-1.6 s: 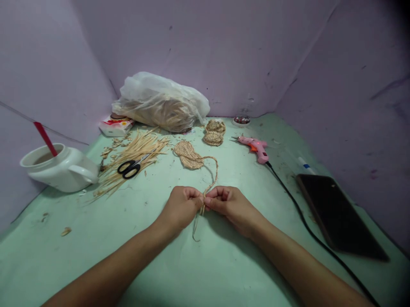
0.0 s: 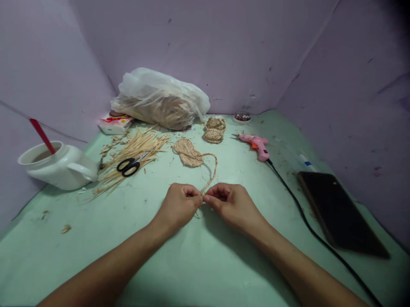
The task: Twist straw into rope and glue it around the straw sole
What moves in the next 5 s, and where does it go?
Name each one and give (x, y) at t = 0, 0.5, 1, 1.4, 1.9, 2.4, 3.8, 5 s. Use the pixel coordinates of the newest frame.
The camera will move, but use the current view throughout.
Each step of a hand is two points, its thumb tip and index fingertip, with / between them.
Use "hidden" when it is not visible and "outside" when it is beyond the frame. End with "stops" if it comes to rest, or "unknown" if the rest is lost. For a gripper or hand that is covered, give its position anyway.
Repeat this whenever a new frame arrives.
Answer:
left hand: (202, 201)/(202, 206) (200, 197)/(199, 200) (201, 200)/(197, 203) (203, 199)/(199, 203) (201, 200)/(201, 208) (212, 221)/(210, 224) (201, 200)/(200, 201) (202, 202)/(201, 207)
right hand: (205, 198)/(206, 202) (206, 206)/(203, 215) (210, 196)/(205, 197) (203, 195)/(203, 203) (205, 196)/(209, 202) (204, 193)/(208, 199) (203, 209)/(202, 218) (203, 196)/(207, 201)

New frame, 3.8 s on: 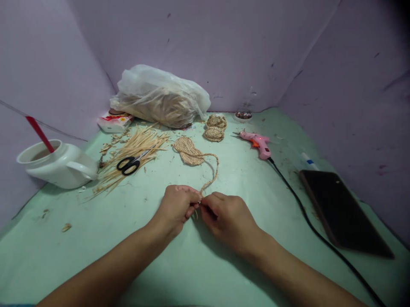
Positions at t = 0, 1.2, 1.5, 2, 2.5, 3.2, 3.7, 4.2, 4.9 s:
left hand: (202, 198)/(201, 200) (203, 201)/(202, 206) (209, 209)/(211, 220) (205, 205)/(204, 203) (205, 204)/(202, 206) (201, 198)/(202, 200) (204, 196)/(200, 199) (204, 203)/(204, 205) (208, 201)/(210, 199)
right hand: (205, 208)/(203, 216) (204, 194)/(208, 200) (204, 193)/(208, 198) (202, 197)/(201, 200) (203, 198)/(199, 203) (207, 201)/(204, 206) (203, 208)/(202, 212) (201, 199)/(205, 204) (204, 192)/(208, 196)

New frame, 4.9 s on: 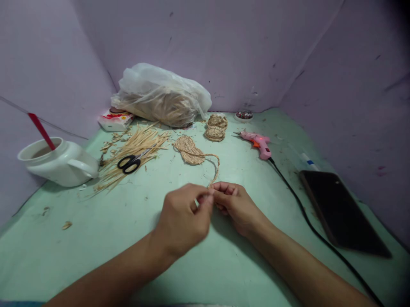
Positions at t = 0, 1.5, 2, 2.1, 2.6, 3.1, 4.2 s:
twisted straw rope: (216, 176) (214, 177) (215, 176) (216, 175) (208, 202) (207, 192) (214, 187)
left hand: (209, 200)/(210, 198) (202, 195)/(201, 197) (203, 207)/(202, 212) (203, 210)/(201, 214) (202, 228)/(200, 233) (201, 216)/(200, 221) (194, 232)/(197, 238)
right hand: (205, 191)/(209, 195) (207, 205)/(206, 211) (213, 187)/(210, 194) (212, 190)/(213, 203) (206, 192)/(208, 196) (212, 182)/(209, 183) (203, 216)/(199, 223)

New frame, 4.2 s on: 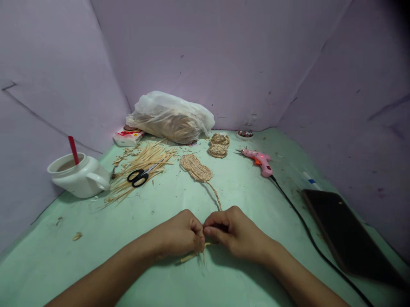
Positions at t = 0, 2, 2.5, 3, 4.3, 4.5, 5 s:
twisted straw rope: (218, 203) hidden hidden (227, 219) (253, 237) stops
flat woven straw sole: (196, 168) (189, 164) (190, 164) (196, 166) (196, 175) (202, 179) (213, 179)
right hand: (208, 232)/(204, 240) (192, 170)/(196, 162) (197, 168)/(197, 161) (216, 172)/(215, 171) (203, 179)/(201, 166) (211, 192)/(208, 167) (212, 191)/(213, 164)

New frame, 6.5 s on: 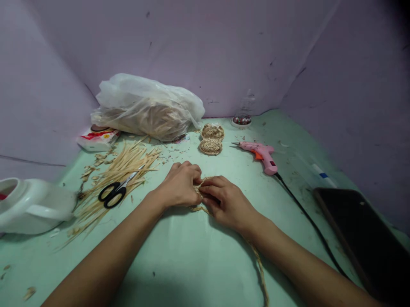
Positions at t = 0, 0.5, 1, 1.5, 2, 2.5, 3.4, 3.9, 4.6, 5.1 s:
twisted straw rope: (259, 263) (259, 263) (259, 263) (259, 263) (259, 263) (216, 243) (200, 245) (200, 236) (202, 236) (220, 251)
flat woven straw sole: (199, 191) (199, 191) (198, 192) (200, 190) (202, 179) stops
left hand: (198, 197)/(198, 191) (197, 196)/(200, 190) (197, 196)/(200, 188) (162, 195)/(165, 187) (180, 168)/(180, 156) (214, 286)/(195, 278) outside (195, 295)/(187, 301) outside (212, 291)/(202, 301)
right hand: (206, 200)/(196, 197) (205, 201)/(196, 198) (204, 203)/(196, 197) (234, 184)/(229, 178) (222, 201)/(216, 193) (219, 214)/(220, 227) (206, 251)/(202, 259) (206, 251)/(203, 263) (206, 247)/(208, 265) (214, 233)/(212, 244)

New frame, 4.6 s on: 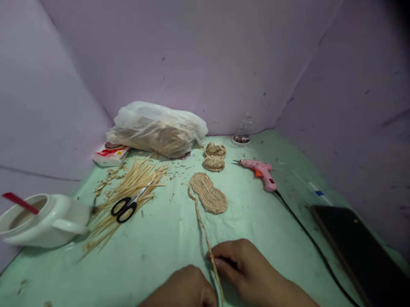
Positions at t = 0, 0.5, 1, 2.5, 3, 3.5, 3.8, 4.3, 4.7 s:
twisted straw rope: (210, 252) (228, 265) (230, 263) (220, 247) (217, 239) (227, 238) (220, 243) stops
thin straw strand: hidden hidden hidden (198, 260) (115, 227) (42, 189) (51, 186) (52, 185) (57, 163)
left hand: outside (223, 306)/outside (224, 295)/(214, 305) (208, 263)/(200, 256) (99, 235)/(109, 224) (19, 175)/(40, 173) (14, 178)/(24, 184) (34, 183)/(40, 186) (36, 153)/(47, 154)
right hand: (215, 263)/(218, 281) (222, 248)/(220, 259) (225, 232)/(218, 240) (206, 273)/(202, 277) (211, 251)/(212, 259) (193, 270)/(193, 276) (170, 244)/(161, 238) (121, 191)/(114, 192) (108, 179)/(104, 179)

